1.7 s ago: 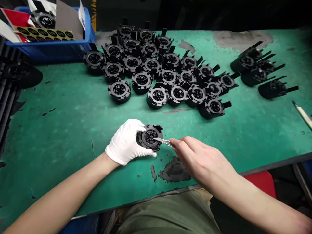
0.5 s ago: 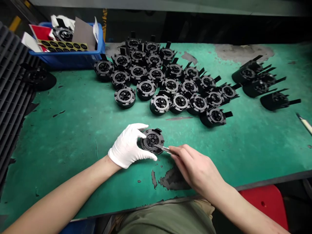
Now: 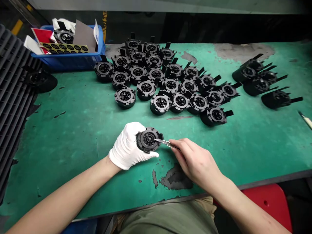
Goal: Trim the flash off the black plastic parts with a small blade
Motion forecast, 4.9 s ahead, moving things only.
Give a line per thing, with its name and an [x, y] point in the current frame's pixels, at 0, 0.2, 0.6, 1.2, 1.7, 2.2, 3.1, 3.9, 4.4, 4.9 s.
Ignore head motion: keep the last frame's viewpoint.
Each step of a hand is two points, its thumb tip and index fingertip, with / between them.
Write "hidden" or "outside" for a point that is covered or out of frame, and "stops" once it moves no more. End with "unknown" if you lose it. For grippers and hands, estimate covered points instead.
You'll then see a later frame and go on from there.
small metal trimming blade: [166, 142] [165, 141] [163, 140] [163, 140] [163, 143] [163, 146] [163, 146] [165, 147] [163, 148] [163, 149]
left hand: [157, 156]/[144, 128] [158, 160]/[146, 125] [159, 161]/[149, 129] [158, 160]/[149, 130] [159, 161]/[150, 131] [158, 162]/[149, 132] [157, 158]/[149, 127] [157, 157]/[149, 132] [154, 160]/[154, 126] [154, 160]/[155, 127]
right hand: [174, 150]/[172, 143] [173, 148]/[170, 141] [172, 146]/[169, 140] [185, 146]/[170, 139] [185, 150]/[170, 142] [183, 154]/[170, 145] [170, 154]/[169, 147] [173, 155]/[170, 148] [173, 154]/[170, 148] [178, 153]/[168, 147]

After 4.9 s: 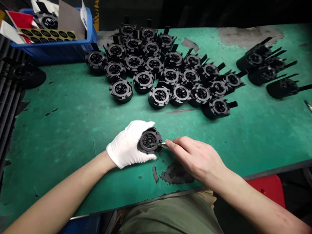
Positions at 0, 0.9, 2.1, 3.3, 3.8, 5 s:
small metal trimming blade: [163, 144] [162, 144] [175, 138] [161, 138] [160, 142] hidden
left hand: [154, 156]/[154, 122] [153, 155]/[156, 125] [154, 152]/[148, 123] [158, 154]/[148, 131] [158, 153]/[149, 132] [140, 129]/[132, 109]
right hand: [179, 148]/[168, 142] [176, 147]/[168, 142] [183, 147]/[178, 139] [175, 144]/[166, 137] [171, 148]/[165, 141] unknown

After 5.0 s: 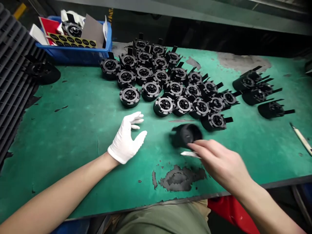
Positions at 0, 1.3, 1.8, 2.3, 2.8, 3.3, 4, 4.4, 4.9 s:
round black plastic part: hidden [155, 145] [153, 142] [153, 142] [153, 139] [149, 146] stops
small metal trimming blade: hidden [175, 153] [179, 146] [175, 147] [179, 141] [175, 143] [163, 146] [161, 144] [162, 144]
left hand: [144, 134]/[140, 114] [159, 166]/[159, 128] [152, 141]/[151, 124] [150, 140]/[147, 124] [154, 154]/[154, 122] [150, 147]/[155, 128] [157, 171]/[158, 133] stops

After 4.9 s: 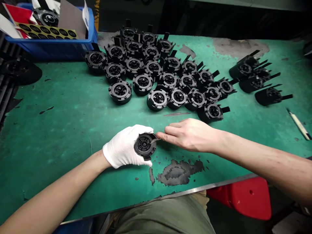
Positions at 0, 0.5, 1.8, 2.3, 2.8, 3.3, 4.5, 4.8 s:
small metal trimming blade: [157, 140] [157, 142] [159, 141] [158, 145] [165, 149] [160, 153] [158, 149] [158, 149]
right hand: [171, 137]/[159, 134] [178, 145]/[162, 137] [180, 146]/[164, 138] [177, 147]/[162, 140] [172, 152]/[167, 142] [167, 159]/[162, 149] [169, 156]/[164, 151] [170, 155]/[163, 146]

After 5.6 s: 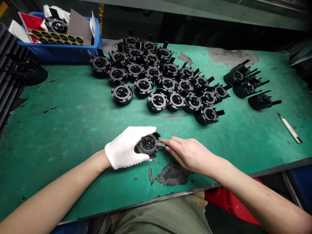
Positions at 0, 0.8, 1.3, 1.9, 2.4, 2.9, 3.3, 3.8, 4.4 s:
small metal trimming blade: [162, 144] [161, 144] [162, 143] [165, 136] [160, 142] [159, 143] [158, 145] [172, 136] [156, 147]
left hand: [152, 157]/[156, 129] [152, 158]/[156, 131] [152, 158]/[154, 132] [155, 158]/[152, 129] [151, 156]/[153, 127] [151, 155]/[152, 128] [152, 155]/[152, 127] [147, 157]/[153, 130] [159, 160]/[149, 139]
right hand: [168, 148]/[162, 141] [171, 141]/[166, 141] [170, 146]/[165, 141] [172, 139]/[165, 135] [167, 146]/[160, 137] [174, 150]/[164, 145] [177, 152]/[163, 146] [174, 142]/[166, 134] [161, 155]/[159, 144]

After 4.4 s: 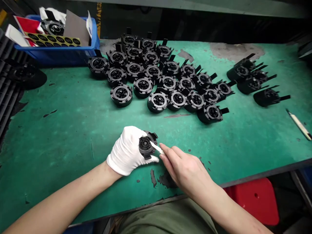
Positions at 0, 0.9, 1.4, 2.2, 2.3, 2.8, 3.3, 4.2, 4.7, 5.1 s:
round black plastic part: [147, 145] [147, 144] [152, 145] [156, 142] [156, 142] [156, 142] [156, 142] [156, 143] [151, 140] [149, 144]
small metal trimming blade: [158, 148] [158, 147] [177, 138] [171, 146] [170, 146] [169, 145] [168, 143] [166, 142] [170, 147] [166, 146]
left hand: [161, 162]/[150, 140] [155, 150]/[146, 138] [149, 153]/[154, 126] [155, 155]/[149, 142] [154, 155]/[148, 143] [154, 156]/[146, 145] [154, 156]/[146, 145] [154, 157]/[146, 146] [156, 154]/[143, 149] [160, 162]/[149, 133]
right hand: [163, 157]/[160, 145] [163, 155]/[164, 153] [182, 146]/[174, 139] [182, 150]/[174, 143] [183, 149]/[174, 142] [182, 146]/[172, 140] [181, 141]/[171, 139] [176, 135]/[168, 138] [177, 154]/[171, 143] [171, 154]/[169, 141]

